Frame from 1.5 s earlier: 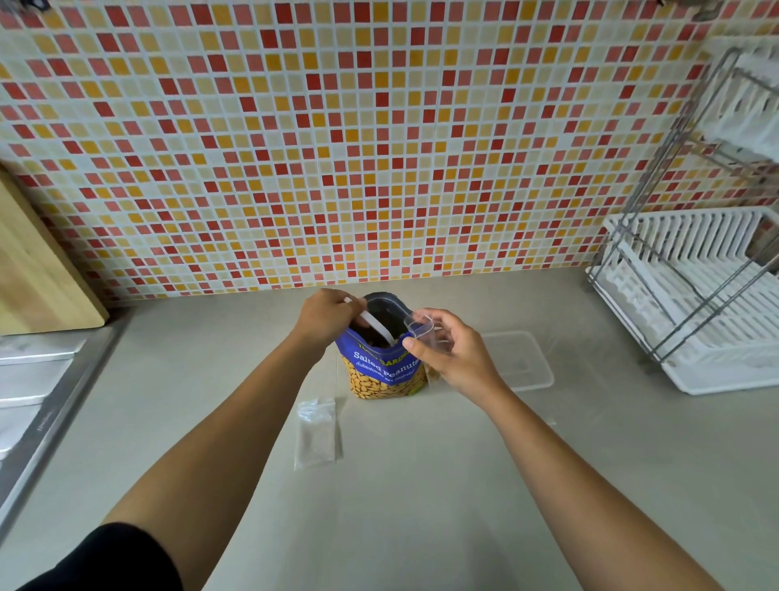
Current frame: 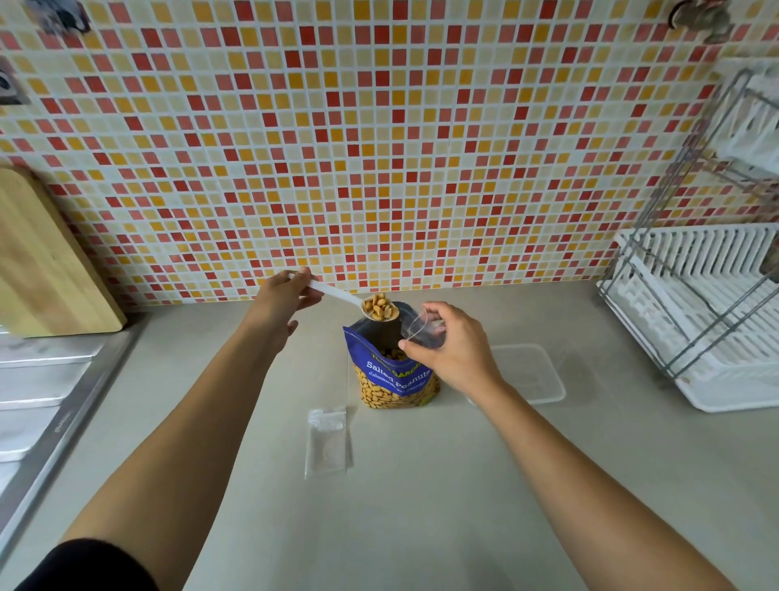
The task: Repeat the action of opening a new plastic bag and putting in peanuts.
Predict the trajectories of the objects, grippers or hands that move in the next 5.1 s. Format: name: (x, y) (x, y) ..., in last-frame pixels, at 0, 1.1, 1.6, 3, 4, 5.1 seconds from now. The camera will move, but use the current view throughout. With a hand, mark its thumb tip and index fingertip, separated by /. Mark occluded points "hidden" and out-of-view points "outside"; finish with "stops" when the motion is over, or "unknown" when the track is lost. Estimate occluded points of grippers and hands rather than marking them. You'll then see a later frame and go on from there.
white plastic spoon: (348, 297) (365, 298) (383, 340) (374, 341) stops
small clear zip bag: (425, 331) (433, 332) (449, 328) (538, 467) (531, 472) (531, 472)
small clear zip bag: (326, 441) (326, 441) (326, 441) (326, 441) (327, 435) (339, 403)
left hand: (307, 266)/(312, 274) (354, 256)/(353, 272) (395, 313)/(395, 298) (526, 460)/(504, 465) (317, 445)/(303, 442) (323, 386)/(318, 387)
right hand: (399, 342)/(421, 306) (408, 315)/(432, 296) (434, 295)/(455, 290) (535, 439)/(538, 424) (383, 481)/(402, 447) (358, 397)/(358, 382)

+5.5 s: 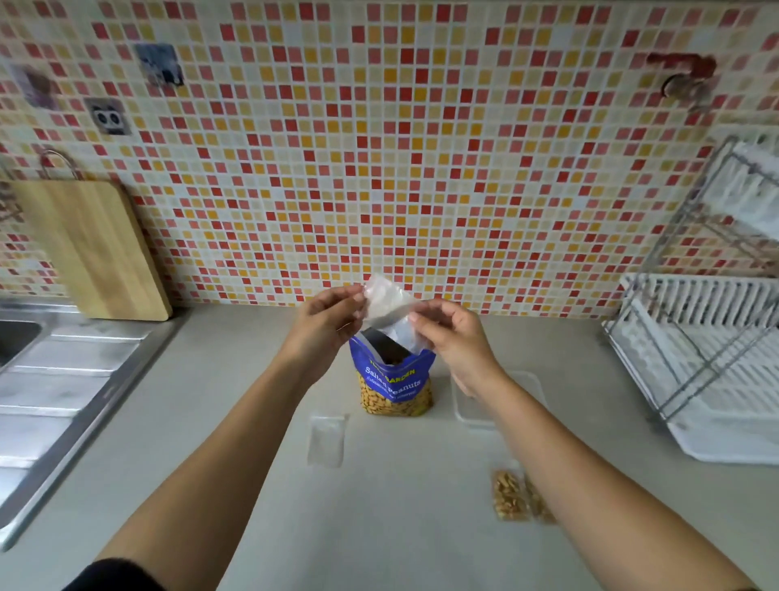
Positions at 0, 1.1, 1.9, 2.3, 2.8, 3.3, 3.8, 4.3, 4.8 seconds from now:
white plastic spoon: (370, 347) (370, 347) (370, 347) (370, 347) (370, 347) (370, 347) (372, 345) (392, 331) (380, 348)
small clear zip bag: (389, 311) (435, 301) (423, 300) (418, 309) (417, 312) (418, 316) (434, 311) (432, 331) (433, 332)
left hand: (364, 299)/(369, 294) (411, 300)/(418, 304) (390, 293)/(393, 292) (398, 300)/(400, 302) (395, 303)/(399, 305) (395, 305)/(397, 306) (363, 323)/(362, 321) (391, 312)/(388, 318) (374, 324)/(373, 335)
right hand: (413, 315)/(413, 308) (439, 302)/(448, 288) (462, 289)/(453, 287) (396, 335)/(416, 271) (392, 328)/(411, 286) (395, 321)/(410, 294) (417, 320)/(436, 295) (412, 332)/(434, 312) (409, 332)/(435, 309)

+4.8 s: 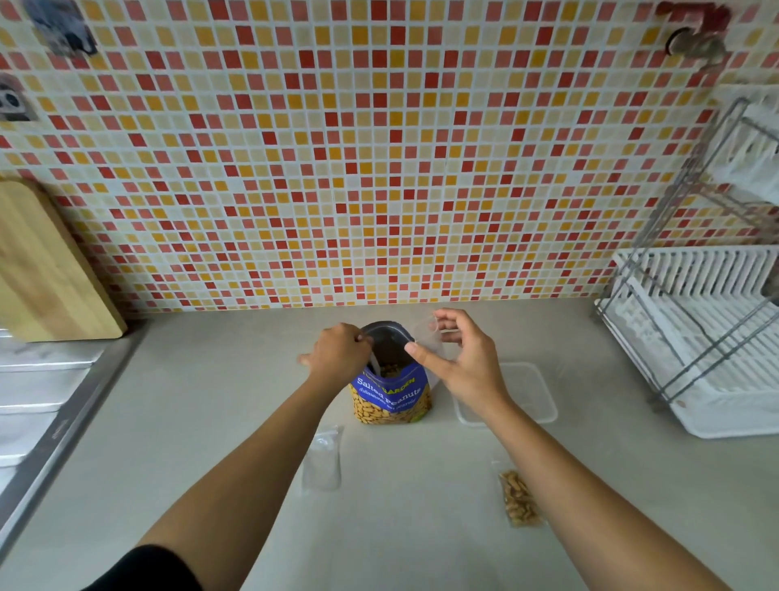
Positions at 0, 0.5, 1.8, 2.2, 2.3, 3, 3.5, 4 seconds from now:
white plastic spoon: (374, 361) (374, 350) (351, 292) (340, 278) (366, 332) (383, 348) (362, 343) (343, 304)
small clear zip bag: (435, 341) (437, 342) (402, 337) (408, 332) (420, 343) (430, 358) (440, 350) (411, 344)
left hand: (363, 332)/(363, 344) (350, 319)/(356, 329) (327, 242)/(336, 257) (317, 239)/(325, 251) (347, 281)/(347, 295) (360, 319)/(365, 330) (327, 316)/(334, 323) (307, 270)/(314, 277)
right hand: (408, 345)/(433, 313) (413, 343)/(441, 310) (373, 345)/(399, 316) (388, 332)/(416, 306) (400, 332)/(425, 308) (409, 348)/(430, 326) (419, 340)/(443, 317) (388, 346)/(414, 315)

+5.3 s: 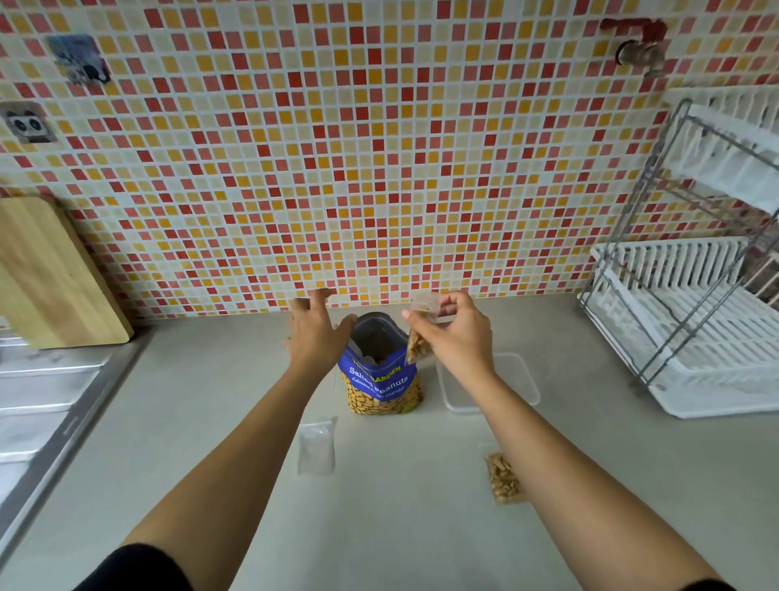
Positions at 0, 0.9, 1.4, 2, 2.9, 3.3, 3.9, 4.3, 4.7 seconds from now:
small clear zip bag: (420, 331) (471, 427) (471, 473) stops
small clear zip bag: (316, 446) (316, 446) (316, 446) (313, 448) (320, 427) (352, 373) (385, 332) (385, 331) (398, 324)
left hand: (352, 315)/(333, 294) (457, 434)/(462, 440) (451, 466)/(444, 478) (295, 444)/(281, 447) (313, 440)/(307, 439) (322, 351)/(327, 350) (356, 325)/(355, 306) (345, 322)/(358, 313) (356, 320)/(365, 311)
right hand: (405, 309)/(434, 303) (479, 406)/(484, 406) (479, 440)/(483, 431) (354, 478)/(371, 448) (337, 445)/(343, 439) (370, 383)/(367, 380) (400, 336)/(400, 330) (413, 323)/(410, 318) (436, 312)/(436, 310)

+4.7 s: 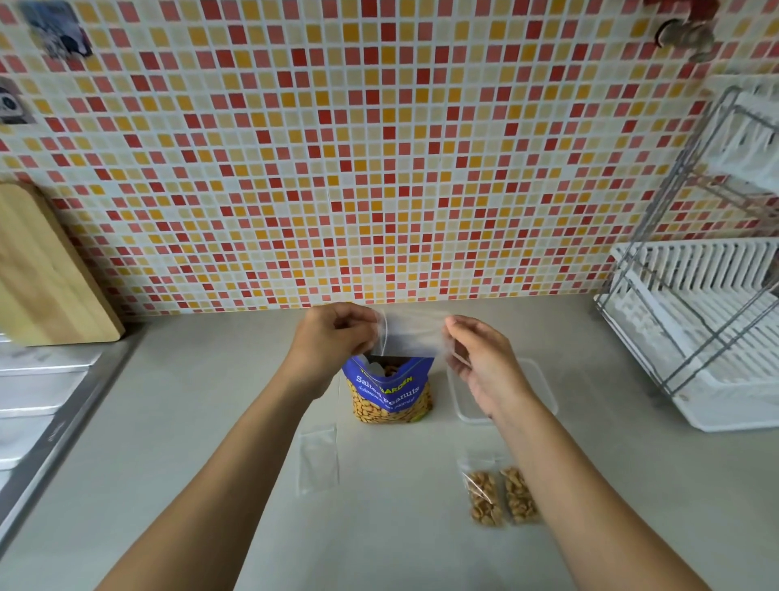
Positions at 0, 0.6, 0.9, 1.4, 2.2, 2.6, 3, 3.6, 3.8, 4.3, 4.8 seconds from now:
white plastic spoon: (371, 366) (371, 366) (371, 366) (368, 355) (367, 354) (377, 351) (370, 339) (337, 305) (345, 295) (340, 291) (376, 358)
small clear zip bag: (411, 333) (402, 340) (406, 335) (430, 328) (423, 373) (424, 372) (440, 345) (409, 336) (404, 329) (416, 335) (426, 365)
left hand: (366, 329)/(377, 319) (378, 330)/(366, 300) (374, 307)/(361, 288) (366, 329)/(362, 330) (369, 329)/(363, 334) (353, 322)/(361, 337) (331, 313)/(335, 322) (293, 276)/(298, 279) (302, 253)/(314, 264) (297, 244)/(310, 261) (365, 330)/(367, 338)
right hand: (453, 320)/(454, 318) (376, 369)/(394, 299) (383, 354)/(397, 306) (410, 329)/(426, 292) (404, 358)/(418, 338) (407, 358)/(419, 343) (418, 347)/(435, 317) (385, 350)/(406, 309) (375, 341)/(398, 306) (393, 321)/(414, 298) (408, 351)/(425, 329)

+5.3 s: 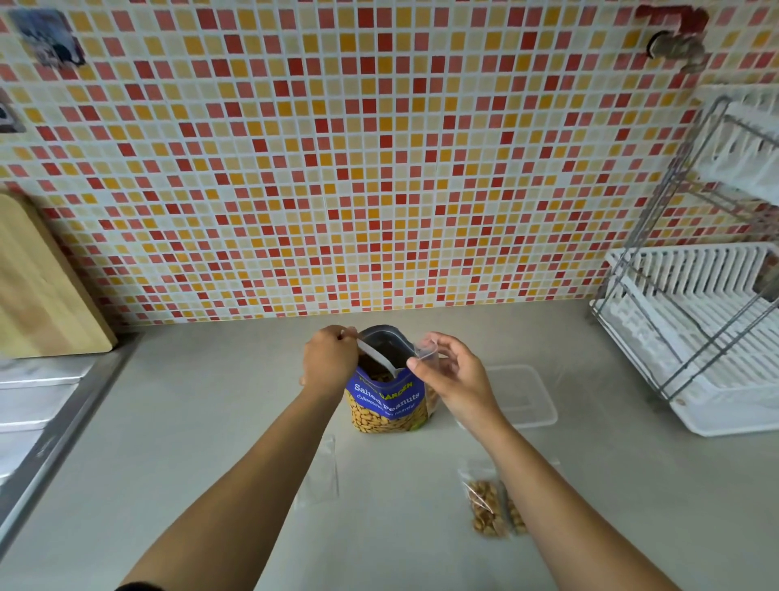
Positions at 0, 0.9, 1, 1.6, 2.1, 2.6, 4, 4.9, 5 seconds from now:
white plastic spoon: (376, 356) (333, 330) (333, 317) (345, 275) (348, 361) stops
small clear zip bag: (427, 372) (418, 347) (411, 347) (405, 338) (431, 355) (449, 352) (448, 514) (445, 506) (445, 506)
left hand: (345, 325)/(355, 337) (288, 304)/(294, 304) (290, 290)/(298, 293) (306, 220)/(314, 236) (364, 336)/(361, 316) (430, 367)/(435, 357) (351, 475)/(350, 481) (307, 468)/(311, 463) (314, 475)/(314, 468)
right hand: (411, 361)/(426, 337) (392, 356)/(416, 322) (387, 356)/(412, 321) (378, 341)/(405, 311) (415, 321)/(443, 311) (462, 320)/(467, 320) (422, 471)/(419, 466) (344, 492)/(370, 465) (344, 479)/(364, 466)

